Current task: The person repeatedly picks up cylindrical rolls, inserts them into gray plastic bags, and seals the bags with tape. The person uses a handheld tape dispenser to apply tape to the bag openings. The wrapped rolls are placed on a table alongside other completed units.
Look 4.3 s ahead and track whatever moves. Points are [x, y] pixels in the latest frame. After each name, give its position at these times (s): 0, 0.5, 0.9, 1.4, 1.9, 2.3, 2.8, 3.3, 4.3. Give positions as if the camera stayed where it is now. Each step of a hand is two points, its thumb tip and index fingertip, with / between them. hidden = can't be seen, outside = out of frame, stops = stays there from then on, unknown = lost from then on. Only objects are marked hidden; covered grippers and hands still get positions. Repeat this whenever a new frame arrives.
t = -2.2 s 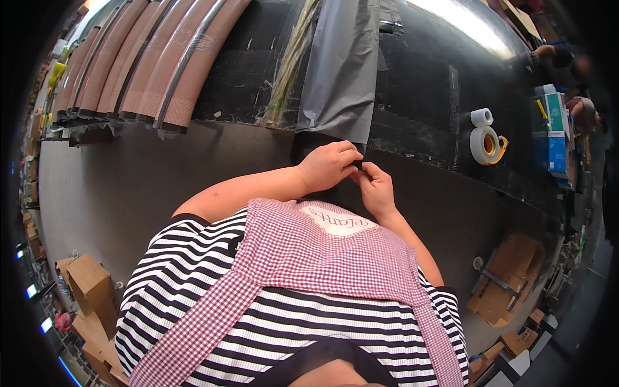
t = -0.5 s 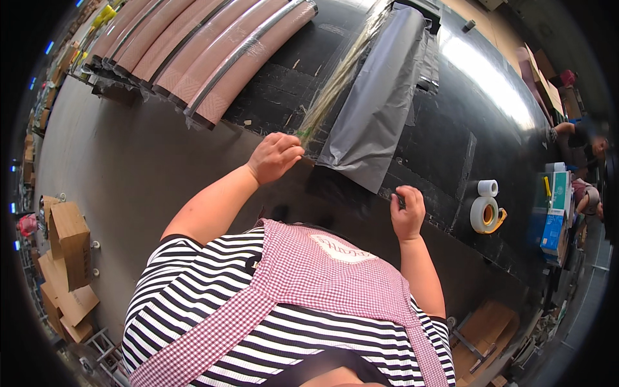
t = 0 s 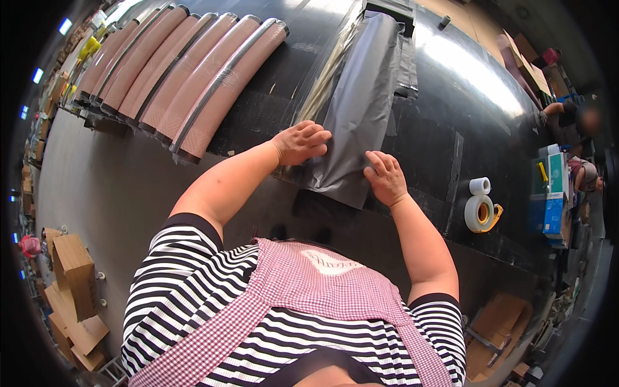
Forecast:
gray plastic bag with a roll inside: [363, 106] [366, 83] [360, 111] [361, 116] [360, 116] [357, 114] [373, 111] [461, 149] [457, 158]
pink film-wrapped roll: [228, 87] [228, 87] [228, 87] [228, 87] [228, 87] [228, 87] [228, 87] [227, 81] [328, 121]
left hand: [312, 152]/[320, 148] [327, 130]/[329, 138] [315, 139]/[317, 147] [335, 120]/[332, 130] [332, 112]/[330, 120] [331, 119]/[325, 121] [354, 133]/[355, 115] [223, 138]/[204, 96] [291, 142]/[337, 149]
right hand: [372, 175]/[369, 171] [371, 163]/[367, 157] [379, 171]/[372, 170] [385, 139]/[387, 154] [382, 140]/[386, 157] [371, 142]/[378, 151] [367, 127]/[384, 122] [450, 177]/[463, 161] [367, 136]/[352, 131]

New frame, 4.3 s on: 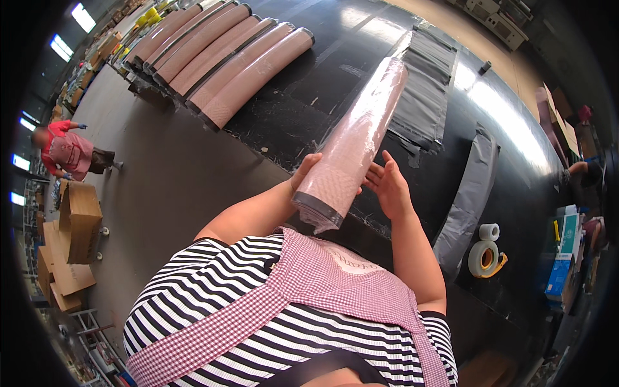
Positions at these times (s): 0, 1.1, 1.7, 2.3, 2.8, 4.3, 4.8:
pink film-wrapped roll: [356, 140] [397, 187] [386, 159] [380, 163] hidden hidden hidden
gray plastic bag: [424, 97] [420, 84] [421, 85] [422, 94] [415, 108] [388, 154] [392, 144]
left hand: [319, 151]/[359, 167] [404, 120]/[401, 120] [406, 87]/[407, 86] [384, 114]/[386, 112] [364, 184]/[363, 179] [350, 241]/[353, 239] [242, 194]/[245, 195]
right hand: [389, 161]/[377, 155] [371, 229]/[413, 207] [365, 174]/[407, 167] [408, 155]/[409, 152] [371, 204]/[366, 202] [355, 249]/[354, 247] [378, 247]/[379, 241]

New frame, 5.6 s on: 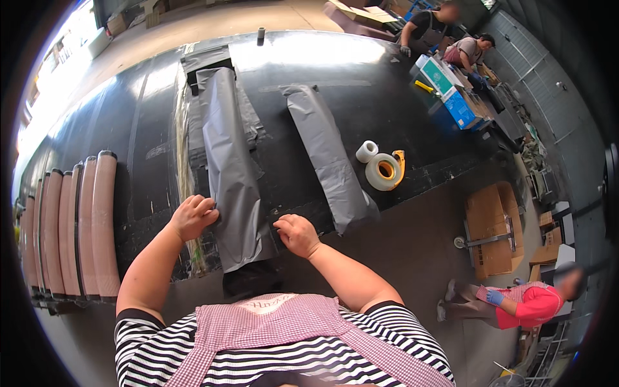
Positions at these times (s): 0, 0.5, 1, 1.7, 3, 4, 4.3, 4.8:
gray plastic bag: [230, 169] [220, 173] [226, 169] [228, 167] [231, 163] [242, 154] [290, 158] [293, 150]
left hand: [207, 219]/[213, 214] [196, 226]/[202, 216] [205, 236]/[208, 227] [214, 220]/[217, 217] [193, 213]/[188, 202] [171, 355]/[164, 347] [151, 310]/[152, 312] [110, 254]/[88, 246]
right hand: [280, 232]/[276, 225] [264, 221]/[259, 218] [266, 211]/[264, 214] [265, 186]/[260, 184] [230, 176]/[256, 156] [247, 167]/[246, 157] [293, 173]/[310, 144] [307, 179]/[324, 144]

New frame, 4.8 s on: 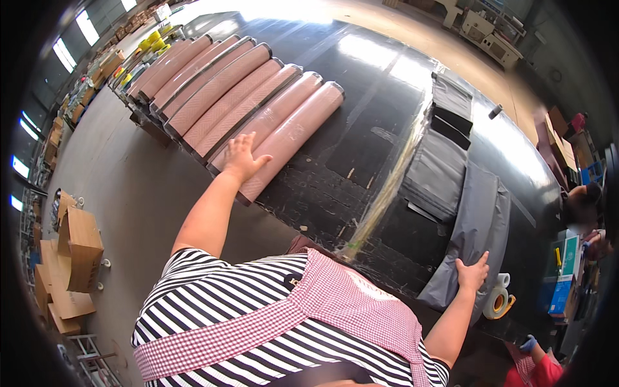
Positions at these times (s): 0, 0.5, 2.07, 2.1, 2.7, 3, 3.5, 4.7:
pink film-wrapped roll: [288, 138] [294, 138] [435, 263] [434, 265] [420, 255] [421, 245] [407, 229] hidden
gray plastic bag: [437, 172] [437, 172] [436, 171] [435, 169] [440, 160] [446, 152] [442, 156] [431, 195]
left hand: [266, 159]/[250, 132] [279, 184]/[272, 139] [412, 198]/[415, 194] [414, 193]/[418, 189] [428, 177]/[426, 178] [430, 168]/[431, 168] [429, 157]/[432, 156] [366, 278]/[366, 275]
right hand: [460, 260]/[490, 249] [363, 230]/[380, 208] [431, 280]/[430, 267] [430, 284]/[430, 271] [407, 287]/[429, 268] [408, 267]/[436, 252] [447, 197]/[457, 190] [382, 298]/[375, 291]

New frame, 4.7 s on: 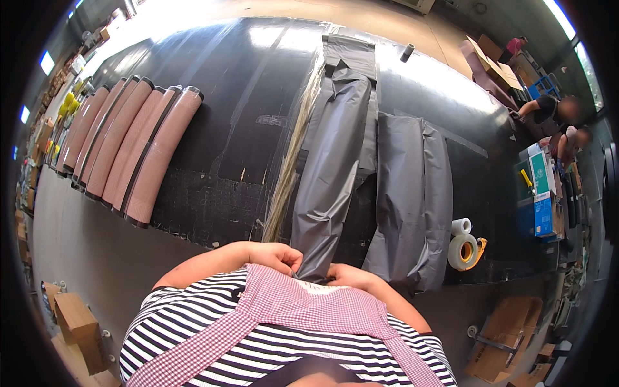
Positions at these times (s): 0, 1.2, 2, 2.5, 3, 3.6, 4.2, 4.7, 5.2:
gray plastic bag: [332, 169] [327, 215] [328, 185] [329, 174] [342, 171] [337, 185] [341, 185] [337, 188] [334, 181]
left hand: [291, 276]/[290, 273] [328, 300]/[330, 290] [239, 284]/[241, 281] [304, 232]/[308, 226] [324, 239]/[326, 237] [305, 226]/[309, 222] [313, 224]/[315, 216] [300, 183]/[304, 183] [298, 174]/[298, 178]
right hand: [324, 288]/[317, 281] [338, 297]/[337, 294] [360, 250]/[357, 244] [366, 239]/[365, 238] [361, 247]/[356, 242] [359, 236]/[351, 231] [359, 232]/[355, 229] [368, 217]/[366, 206] [362, 191]/[358, 205]

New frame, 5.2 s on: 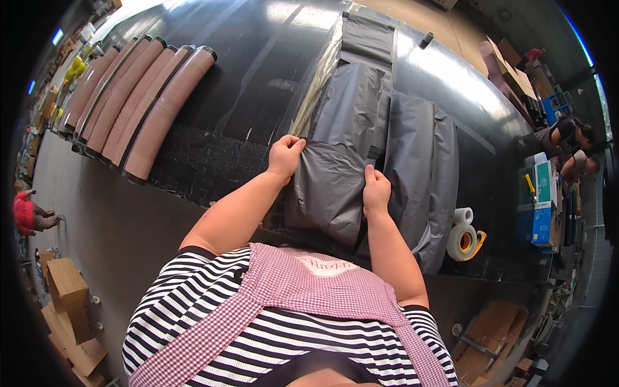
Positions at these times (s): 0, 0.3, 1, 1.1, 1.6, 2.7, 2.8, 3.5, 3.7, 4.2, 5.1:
pink film-wrapped roll: [165, 112] [165, 112] [165, 112] [165, 112] [165, 112] [165, 112] [165, 112] [165, 112] [167, 107] [168, 111] [224, 203]
gray plastic bag: [340, 152] [338, 154] [364, 152] [373, 161] [386, 180] [387, 171] stops
stack of flat gray plastic bags: [368, 53] [368, 53] [368, 53] [358, 85] [364, 81] [226, 122] [219, 122] [255, 103] [242, 99] [168, 94] [168, 94]
gray plastic bag: hidden hidden hidden hidden hidden hidden hidden hidden hidden [237, 107] [248, 118]
left hand: [304, 141]/[304, 145] [317, 155]/[310, 154] [332, 151]/[339, 139] [324, 136]/[321, 126] [345, 105]/[311, 103] [204, 165]/[206, 146] [203, 173]/[204, 153] [207, 145]/[202, 121] [175, 153]/[167, 114] [155, 125]/[181, 112] [221, 174]/[222, 167]
right hand: [369, 165]/[363, 180] [355, 167]/[354, 182] [363, 173]/[364, 163] [375, 184]/[375, 172] [381, 216]/[409, 197] [289, 139]/[316, 124] [282, 128]/[312, 113] [279, 82]/[297, 68] [269, 91]/[288, 74] [203, 131]/[214, 121] [215, 268]/[258, 236]

